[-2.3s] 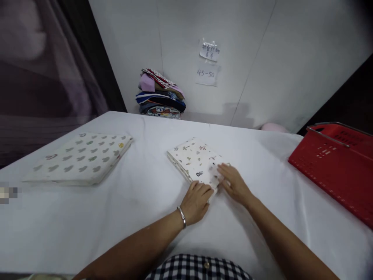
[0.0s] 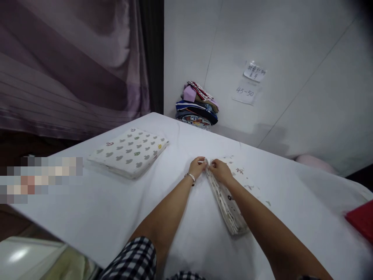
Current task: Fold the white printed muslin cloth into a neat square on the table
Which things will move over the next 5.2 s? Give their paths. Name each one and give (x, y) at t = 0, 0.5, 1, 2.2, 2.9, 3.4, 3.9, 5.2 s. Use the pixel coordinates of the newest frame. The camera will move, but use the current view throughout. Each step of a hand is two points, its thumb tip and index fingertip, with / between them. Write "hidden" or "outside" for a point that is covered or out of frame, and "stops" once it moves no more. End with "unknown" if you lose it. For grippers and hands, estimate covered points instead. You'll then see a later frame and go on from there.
left hand: (208, 162)/(206, 159) (205, 162)/(205, 162) (206, 161)/(207, 164) (208, 163)/(208, 167) (207, 165)/(205, 165) (205, 163)/(205, 163) (203, 162)/(202, 162) (211, 176)/(207, 172)
right hand: (209, 166)/(211, 165) (211, 164)/(211, 167) (208, 167)/(210, 166) (209, 167)/(211, 165) (213, 167)/(212, 164) (210, 168)/(209, 162) (208, 187)/(208, 173) (254, 228)/(241, 209)

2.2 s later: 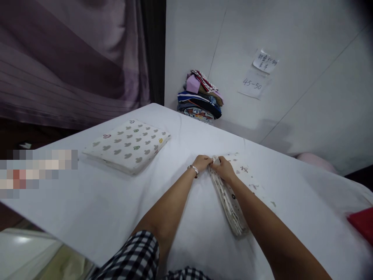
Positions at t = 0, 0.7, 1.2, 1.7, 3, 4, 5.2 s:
left hand: (212, 160)/(212, 164) (211, 161)/(207, 162) (209, 160)/(208, 159) (205, 159)/(205, 158) (214, 174)/(210, 169) (219, 179)/(213, 169) (268, 228)/(265, 223)
right hand: (213, 164)/(215, 162) (216, 164)/(216, 161) (214, 165)/(213, 159) (211, 186)/(211, 170) (258, 229)/(245, 210) (265, 198)/(264, 189) (279, 236)/(280, 240)

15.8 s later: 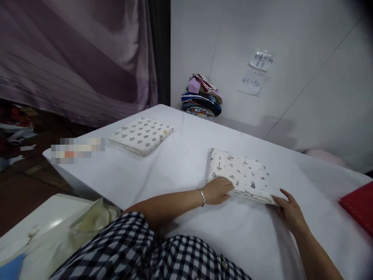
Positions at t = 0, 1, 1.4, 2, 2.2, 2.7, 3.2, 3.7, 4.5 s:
left hand: (230, 197)/(235, 192) (211, 184)/(211, 179) (210, 185)/(212, 181) (210, 182)/(213, 183) (210, 181)/(213, 183) (210, 181)/(212, 185) (211, 181)/(212, 184) (214, 162)/(212, 160) (216, 150)/(213, 146)
right hand: (271, 194)/(275, 188) (216, 184)/(214, 182) (216, 184)/(213, 182) (218, 182)/(213, 182) (219, 184)/(214, 181) (217, 185)/(213, 182) (217, 185)/(212, 183) (216, 185)/(211, 185) (213, 183)/(208, 183)

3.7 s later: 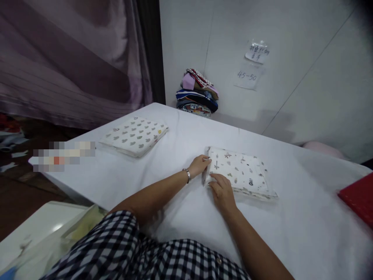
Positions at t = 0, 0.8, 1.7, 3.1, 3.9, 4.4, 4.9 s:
left hand: (211, 160)/(209, 159) (214, 148)/(210, 144) (219, 181)/(220, 181) (218, 181)/(219, 182) (253, 189)/(247, 191) (249, 187)/(248, 190) (246, 190)/(246, 192)
right hand: (213, 185)/(208, 185) (210, 183)/(206, 182) (275, 195)/(268, 193) (279, 199)/(271, 201) (275, 198)/(269, 199) (278, 197)/(274, 200) unknown

